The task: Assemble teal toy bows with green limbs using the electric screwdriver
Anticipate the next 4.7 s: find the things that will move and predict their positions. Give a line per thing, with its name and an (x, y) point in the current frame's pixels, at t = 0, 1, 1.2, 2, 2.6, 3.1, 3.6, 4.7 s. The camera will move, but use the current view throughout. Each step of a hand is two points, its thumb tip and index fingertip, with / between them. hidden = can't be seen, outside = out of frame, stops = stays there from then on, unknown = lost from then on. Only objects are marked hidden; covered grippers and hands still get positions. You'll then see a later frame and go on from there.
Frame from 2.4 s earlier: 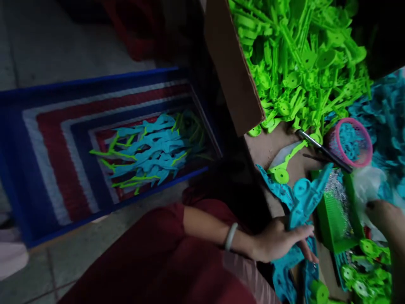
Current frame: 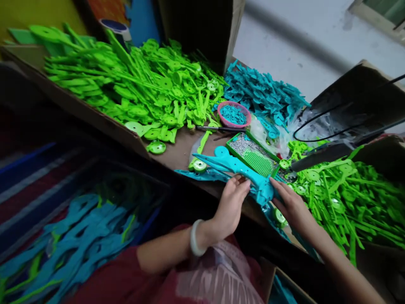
teal bow cover shell: (253, 179) (231, 183) (240, 186) (242, 188) (238, 188) (213, 179) (208, 188) (204, 184)
green bow limb with clear blade: (200, 150) (200, 150) (200, 150) (200, 150) (200, 150) (194, 154) (195, 166) (193, 165)
left hand: (249, 183)/(243, 179) (204, 187)/(209, 167) (209, 186)/(210, 170) (214, 185)/(219, 170) (209, 189)/(214, 166) (175, 187)/(175, 178) (181, 204)/(185, 195) (183, 199)/(182, 193)
right hand: (273, 196)/(268, 178) (256, 196)/(252, 176) (268, 206)/(266, 188) (270, 220)/(273, 202) (275, 229)/(280, 218) (213, 192)/(212, 171) (224, 198)/(213, 180) unknown

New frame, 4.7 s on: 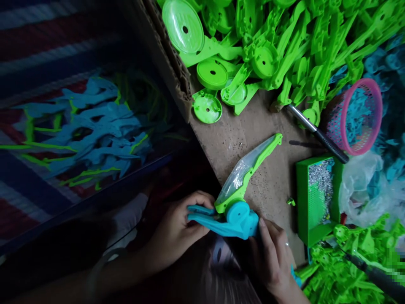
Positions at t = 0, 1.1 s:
left hand: (211, 221)/(214, 212) (240, 223)/(231, 208)

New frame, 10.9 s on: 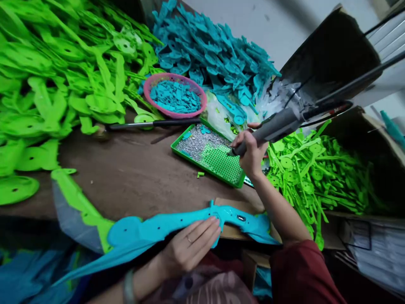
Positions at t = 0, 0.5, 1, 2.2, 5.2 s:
green bow limb with clear blade: (77, 211) (79, 208) (88, 208) (88, 208) (87, 198)
gray electric screwdriver: (271, 131) (253, 145) (279, 137) (287, 148) (295, 135)
left hand: (206, 246)/(219, 231) (207, 247)/(219, 235) (180, 219)/(198, 207) (213, 169)/(213, 154) (207, 243)/(222, 229)
right hand: (244, 131)/(250, 121) (212, 146)/(218, 138) (230, 134)/(235, 124) (253, 137)/(267, 130) (252, 136)/(257, 128)

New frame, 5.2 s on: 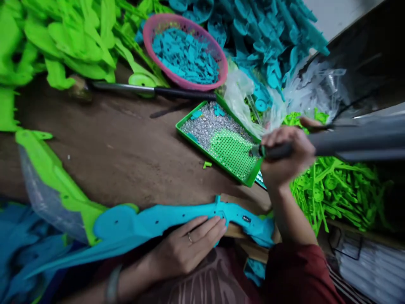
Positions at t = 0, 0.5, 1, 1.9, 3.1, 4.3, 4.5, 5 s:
teal bow cover shell: (199, 213) (193, 215) (201, 207) (204, 201) (204, 210) (202, 211) (201, 211) (189, 211)
green bow limb with clear blade: (54, 187) (43, 190) (73, 166) (89, 157) (85, 175) (79, 176) stops
gray electric screwdriver: (339, 142) (285, 257) (323, 207) (290, 112) (334, 252) (322, 133) (288, 246) (300, 184)
left hand: (207, 246)/(225, 232) (208, 247)/(223, 235) (211, 237)/(225, 229) (209, 231)/(222, 218) (211, 238)/(218, 229) (214, 239)/(219, 230) (208, 240)/(218, 234) (211, 246)/(220, 240)
right hand: (295, 138)/(303, 126) (229, 235)/(242, 209) (261, 181)/(253, 164) (258, 111)/(261, 108) (252, 235)/(255, 220) (270, 132)/(274, 125) (248, 236)/(263, 202) unknown

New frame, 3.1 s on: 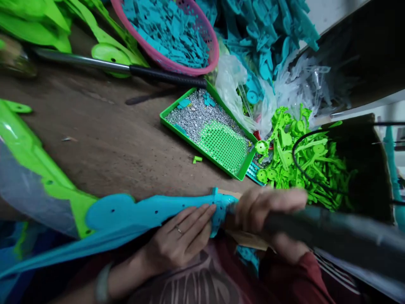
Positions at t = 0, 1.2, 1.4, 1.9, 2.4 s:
teal bow cover shell: (196, 204) (194, 206) (193, 205) (181, 206) (194, 203)
green bow limb with clear blade: (35, 173) (34, 175) (34, 173) (51, 173) (42, 174)
gray electric screwdriver: (329, 236) (322, 127) (298, 239) (305, 177) (310, 136)
left hand: (205, 232)/(211, 222) (207, 232)/(212, 223) (201, 234)/(210, 227) (203, 238)/(213, 232) (201, 234)/(211, 223)
right hand: (252, 228)/(252, 212) (270, 124)/(273, 116) (252, 231)/(268, 196) unknown

